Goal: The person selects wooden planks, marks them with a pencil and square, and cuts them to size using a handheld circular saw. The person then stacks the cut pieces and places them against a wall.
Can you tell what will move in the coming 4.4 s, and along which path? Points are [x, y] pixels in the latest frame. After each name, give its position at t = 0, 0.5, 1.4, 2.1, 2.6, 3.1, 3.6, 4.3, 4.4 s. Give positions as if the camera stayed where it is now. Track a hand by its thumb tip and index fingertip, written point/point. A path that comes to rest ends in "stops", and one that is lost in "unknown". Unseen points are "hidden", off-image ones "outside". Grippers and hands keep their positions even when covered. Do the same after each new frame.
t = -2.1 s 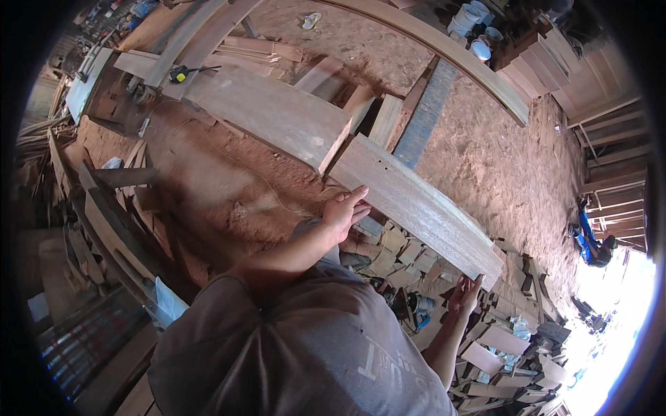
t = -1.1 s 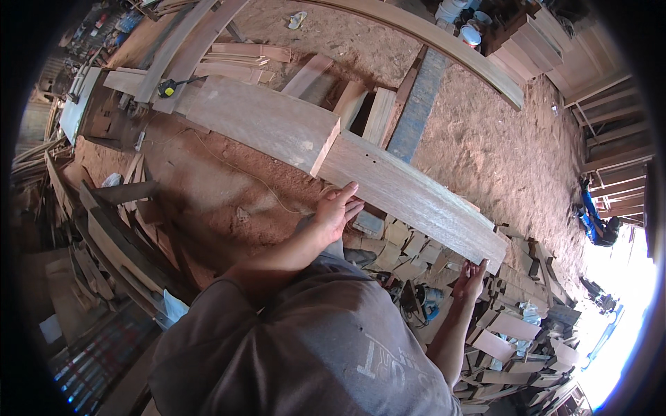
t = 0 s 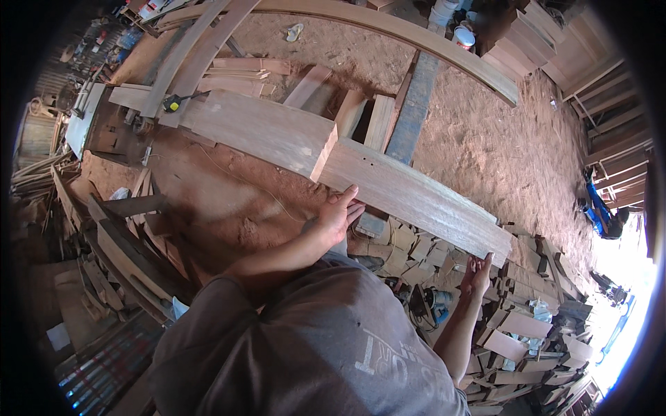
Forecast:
wide wooden plank: [416, 200] [417, 198] [409, 192] [424, 201] [465, 229] [462, 234] [458, 232] [457, 231] [460, 236]
left hand: [355, 187]/[354, 193] [354, 183]/[346, 185] [346, 194]/[336, 181] [345, 191]/[338, 185] [446, 206]/[448, 181] [457, 211]/[450, 190] [456, 208]/[450, 185] [456, 204]/[459, 178] [453, 210]/[472, 184]
right hand: [494, 254]/[483, 254] [498, 257]/[495, 262] [361, 199]/[366, 156] [352, 199]/[359, 156] [422, 247]/[423, 242] [439, 231]/[446, 235] [437, 232]/[445, 232] [428, 228]/[442, 232] [423, 228]/[438, 233]

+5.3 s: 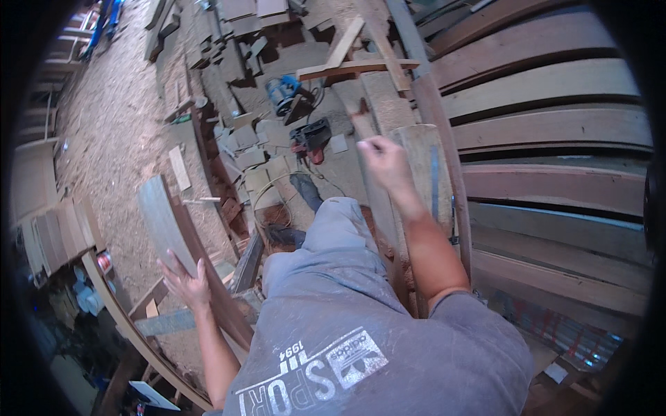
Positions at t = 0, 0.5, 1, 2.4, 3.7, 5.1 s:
metal try square with black handle: [435, 187] [435, 187] [420, 191] [203, 254] [196, 262] [177, 266]
black marking pencil: [455, 220] [455, 220] [437, 208] [245, 234] [213, 240] [215, 225]
left hand: [200, 260]/[167, 249] [188, 263]/[160, 257] [273, 241]/[255, 226] [202, 273]/[199, 279] [204, 273]/[201, 277] [221, 269]/[210, 261]
right hand: [366, 149]/[368, 148] [449, 214]/[452, 213] [422, 225]/[440, 214] [229, 237]/[226, 241] [200, 251]/[196, 248] [205, 235]/[199, 233]

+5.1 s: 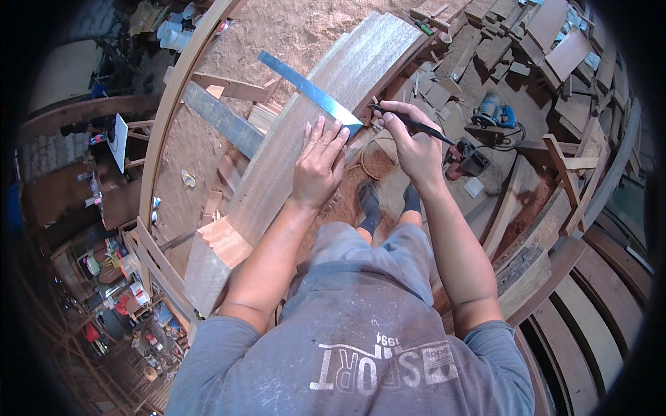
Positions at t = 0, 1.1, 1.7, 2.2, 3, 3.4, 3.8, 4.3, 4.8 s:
metal try square with black handle: [314, 95] [310, 94] [325, 101] [511, 277] [481, 318] hidden hidden hidden hidden
black marking pencil: [413, 124] [389, 108] [406, 153] [477, 323] [489, 317] [494, 315] [494, 315] hidden hidden
braced wooden guide square: [562, 172] [562, 172] [562, 172] [562, 172] [566, 175] [561, 176] [500, 139] [308, 108] [307, 109]
left hand: [343, 148]/[347, 131] [345, 150]/[347, 133] [352, 156]/[352, 135] [363, 117]/[353, 86] [321, 105]/[307, 87] [319, 109]/[309, 95] [286, 100]/[281, 91] [294, 146]/[263, 125] [294, 149]/[274, 132]
right hand: [388, 115]/[383, 106] [363, 111]/[358, 103] [381, 152]/[377, 144] [480, 308]/[493, 300] [566, 227]/[578, 229] [568, 219]/[582, 218] [531, 181]/[549, 164] [377, 169]/[376, 128] [370, 164]/[371, 124]

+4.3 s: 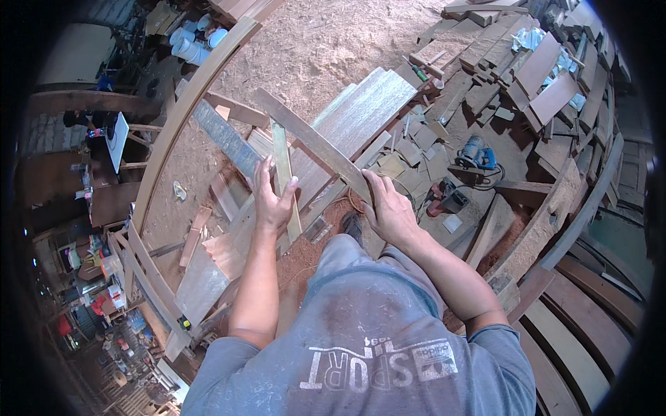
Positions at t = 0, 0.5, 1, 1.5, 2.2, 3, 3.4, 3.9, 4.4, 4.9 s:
braced wooden guide square: [310, 146] [309, 146] [309, 145] [310, 145] [317, 155] [257, 56] [277, 170] [322, 144] [327, 131] [323, 127]
red circular saw: [445, 198] [445, 198] [445, 198] [445, 198] [445, 198] [446, 198] [457, 214] [463, 177] [426, 173] [408, 174]
left hand: [297, 180]/[271, 158] [295, 182]/[278, 164] [294, 183]/[279, 165] [295, 183]/[279, 165] [292, 178]/[282, 156] [231, 210]/[218, 190] [267, 192]/[257, 170] [296, 174]/[287, 152] [301, 171]/[291, 148] [301, 171]/[293, 150]
right hand: [366, 206]/[369, 172] [360, 202]/[364, 168] [359, 202]/[363, 168] [360, 203]/[363, 168] [388, 182]/[392, 169] [428, 193]/[433, 189] [456, 202]/[462, 207] [466, 185]/[471, 171] [430, 184]/[434, 175] [401, 189]/[406, 174]

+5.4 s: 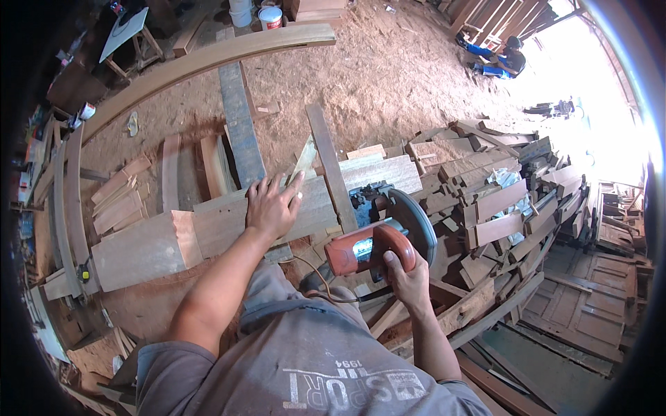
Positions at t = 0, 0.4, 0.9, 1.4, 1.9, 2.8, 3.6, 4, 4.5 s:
braced wooden guide square: [328, 166] [326, 163] [325, 161] [324, 161] [325, 159] [325, 155] [329, 176] [332, 176] [321, 178]
red circular saw: [383, 239] [380, 228] [377, 219] [374, 207] [373, 200] [362, 183] [360, 179] [372, 183] [418, 273]
left hand: [297, 197]/[300, 173] [298, 198]/[301, 175] [297, 198]/[301, 174] [297, 198]/[300, 175] [297, 199]/[301, 175] [289, 204]/[302, 175] [294, 195]/[288, 186] [295, 193]/[290, 180] [287, 189]/[289, 168]
right hand: [385, 253]/[388, 243] [382, 241]/[383, 232] [378, 229]/[379, 221] [374, 218]/[375, 209] [373, 209]/[373, 200] [367, 183]/[367, 180] [358, 149]/[360, 163] [363, 150]/[364, 157] [414, 273]/[412, 266]

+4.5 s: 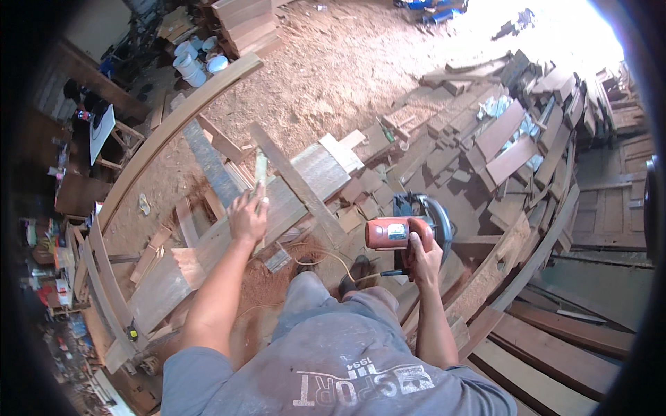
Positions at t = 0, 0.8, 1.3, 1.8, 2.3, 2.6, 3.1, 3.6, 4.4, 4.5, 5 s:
braced wooden guide square: [291, 181] [265, 197] [234, 212] [243, 206] [275, 193] stops
red circular saw: [412, 231] [398, 252] [403, 253] [390, 234] [390, 234] [390, 234] [390, 234] [390, 234] hidden hidden hidden
small wooden offcut: [341, 153] [341, 153] [341, 153] [341, 153] [337, 160] [338, 161] [381, 172] hidden hidden hidden hidden
left hand: [265, 202]/[261, 184] [245, 215]/[240, 195] [227, 231]/[220, 210] [235, 227]/[227, 206] [253, 213]/[248, 194] stops
right hand: [413, 234]/[412, 227] [395, 248]/[397, 248] [396, 248]/[401, 249] [366, 198]/[364, 196] [322, 147]/[321, 140] [323, 151]/[320, 141] [364, 137]/[368, 125] [340, 194]/[340, 179] [326, 155]/[327, 148] [325, 156]/[327, 149] [325, 148]/[326, 140]

